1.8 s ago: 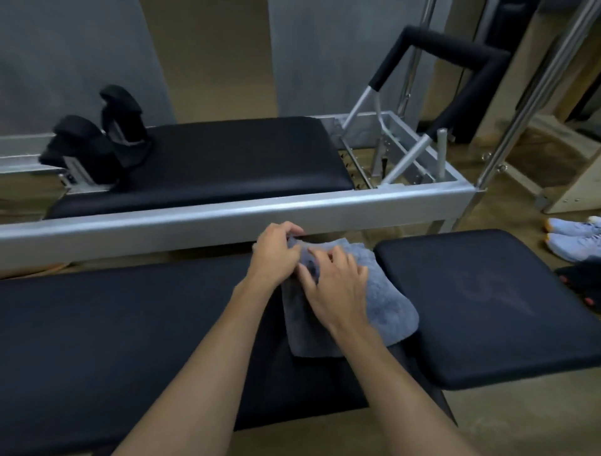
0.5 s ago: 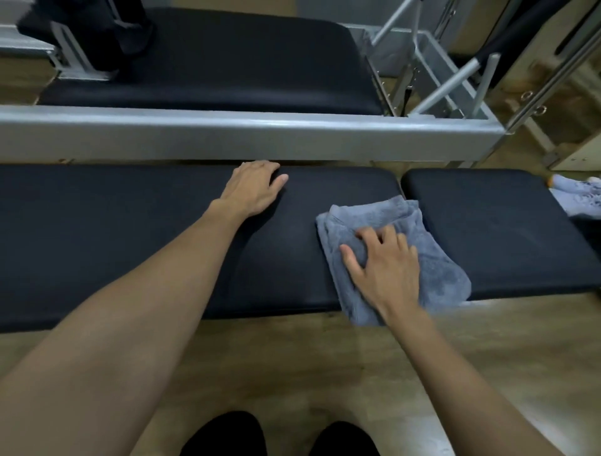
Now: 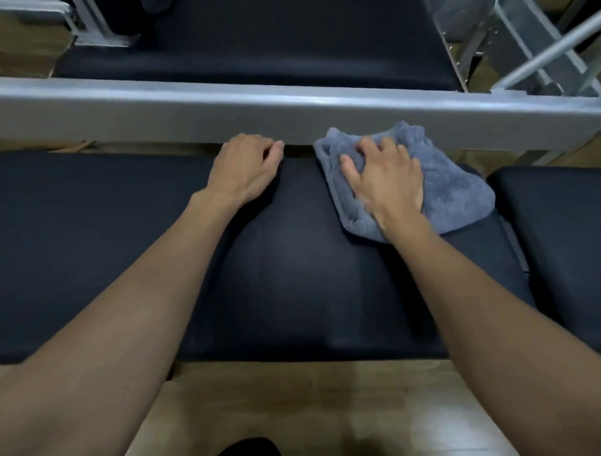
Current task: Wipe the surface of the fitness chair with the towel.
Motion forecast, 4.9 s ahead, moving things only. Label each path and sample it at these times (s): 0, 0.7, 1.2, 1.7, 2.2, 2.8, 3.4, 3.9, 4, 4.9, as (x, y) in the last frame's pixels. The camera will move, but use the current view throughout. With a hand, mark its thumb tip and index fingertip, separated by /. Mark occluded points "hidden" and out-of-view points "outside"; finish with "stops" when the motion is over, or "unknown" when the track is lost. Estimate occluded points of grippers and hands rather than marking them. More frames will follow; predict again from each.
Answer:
gray-blue folded towel: (398, 184) (348, 322) (303, 164) (233, 314) (204, 165) (105, 308) (127, 161) outside (1, 234) outside
left hand: (277, 139)/(270, 163) (194, 193)/(202, 182) (170, 151)/(182, 153) (164, 155)/(175, 149) (92, 145)/(105, 165) (42, 177)/(61, 166) outside/(26, 158) outside outside outside
right hand: (348, 156)/(362, 156) (278, 303)/(303, 297) (248, 134)/(270, 136) (166, 305)/(197, 299) (144, 140)/(174, 139) (28, 304)/(71, 292) (55, 134)/(95, 131) outside outside outside

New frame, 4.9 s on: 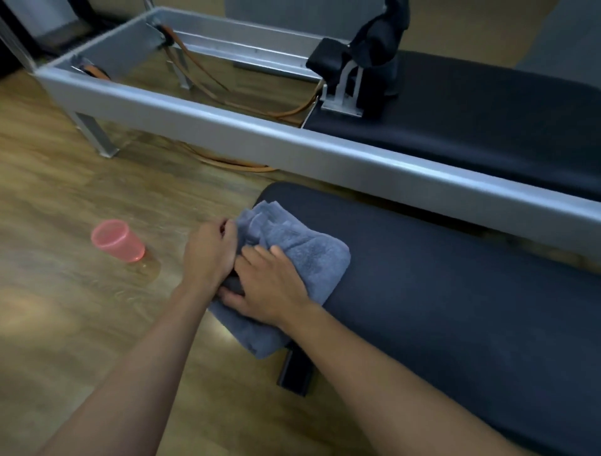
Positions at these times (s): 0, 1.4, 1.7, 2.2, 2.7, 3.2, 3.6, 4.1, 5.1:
gray-blue folded towel: (277, 275) (563, 316) outside outside (343, 312) (275, 277) (297, 226) (457, 265) outside
left hand: (227, 220)/(232, 231) (571, 277)/(547, 253) outside outside (331, 275)/(328, 244) (256, 238)/(254, 216) (286, 198)/(283, 182) (459, 227)/(444, 206) outside/(587, 302)
right hand: (216, 284)/(238, 273) (592, 289)/(571, 269) outside outside (339, 292)/(345, 258) (260, 241)/(267, 222) (296, 186)/(294, 185) (484, 229)/(464, 229) outside

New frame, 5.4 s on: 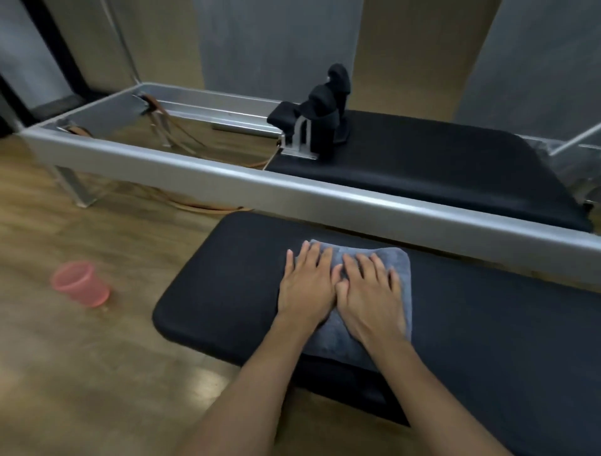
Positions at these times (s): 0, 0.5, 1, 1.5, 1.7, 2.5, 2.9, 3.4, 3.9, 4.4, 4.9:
gray-blue folded towel: (349, 303) (260, 264) (292, 280) outside outside outside outside outside outside outside outside
left hand: (336, 266)/(327, 246) (244, 232)/(241, 221) (289, 246)/(289, 225) outside outside outside outside outside outside outside outside
right hand: (343, 273)/(347, 252) (250, 235)/(255, 225) (322, 240)/(316, 219) outside outside outside outside outside outside outside outside

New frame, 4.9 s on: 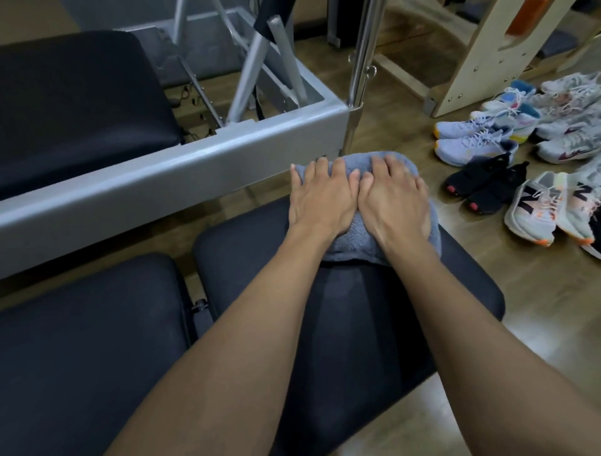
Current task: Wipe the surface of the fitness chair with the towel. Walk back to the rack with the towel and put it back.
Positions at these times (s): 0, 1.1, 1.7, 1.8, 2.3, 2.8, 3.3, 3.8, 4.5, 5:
gray-blue folded towel: (366, 209) (368, 216) (413, 360) (369, 393) (269, 280) (267, 278) outside hidden hidden hidden
left hand: (354, 171)/(337, 163) (366, 186)/(339, 165) (414, 331)/(377, 277) (366, 370)/(330, 305) (240, 249)/(214, 224) (247, 246)/(223, 224) outside unknown
right hand: (370, 174)/(380, 158) (379, 185)/(378, 165) (439, 347)/(425, 299) (384, 384)/(380, 326) (256, 241)/(253, 224) (298, 239)/(311, 233) unknown

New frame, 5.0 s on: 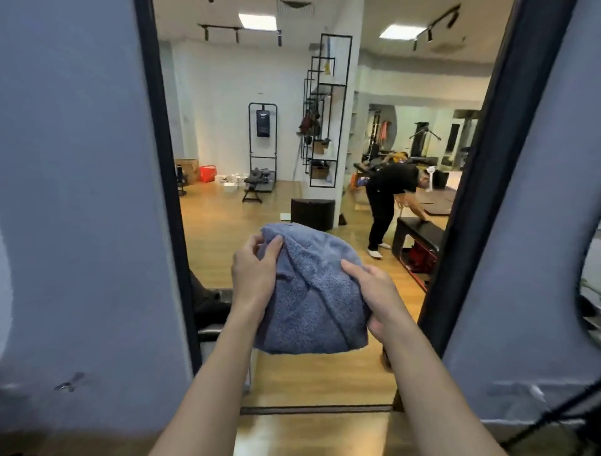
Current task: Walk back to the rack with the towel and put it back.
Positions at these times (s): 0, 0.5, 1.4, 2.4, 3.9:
gray-blue folded towel: (310, 290) (334, 209) (313, 170) (285, 158) (288, 156)
left hand: (277, 236)/(278, 241) (321, 206)/(321, 213) (306, 169)/(304, 168) (276, 155)/(280, 159) (287, 153)/(287, 152)
right hand: (340, 259)/(344, 263) (340, 184)/(342, 185) (321, 167)/(320, 160) (286, 150)/(286, 147) (293, 155)/(294, 154)

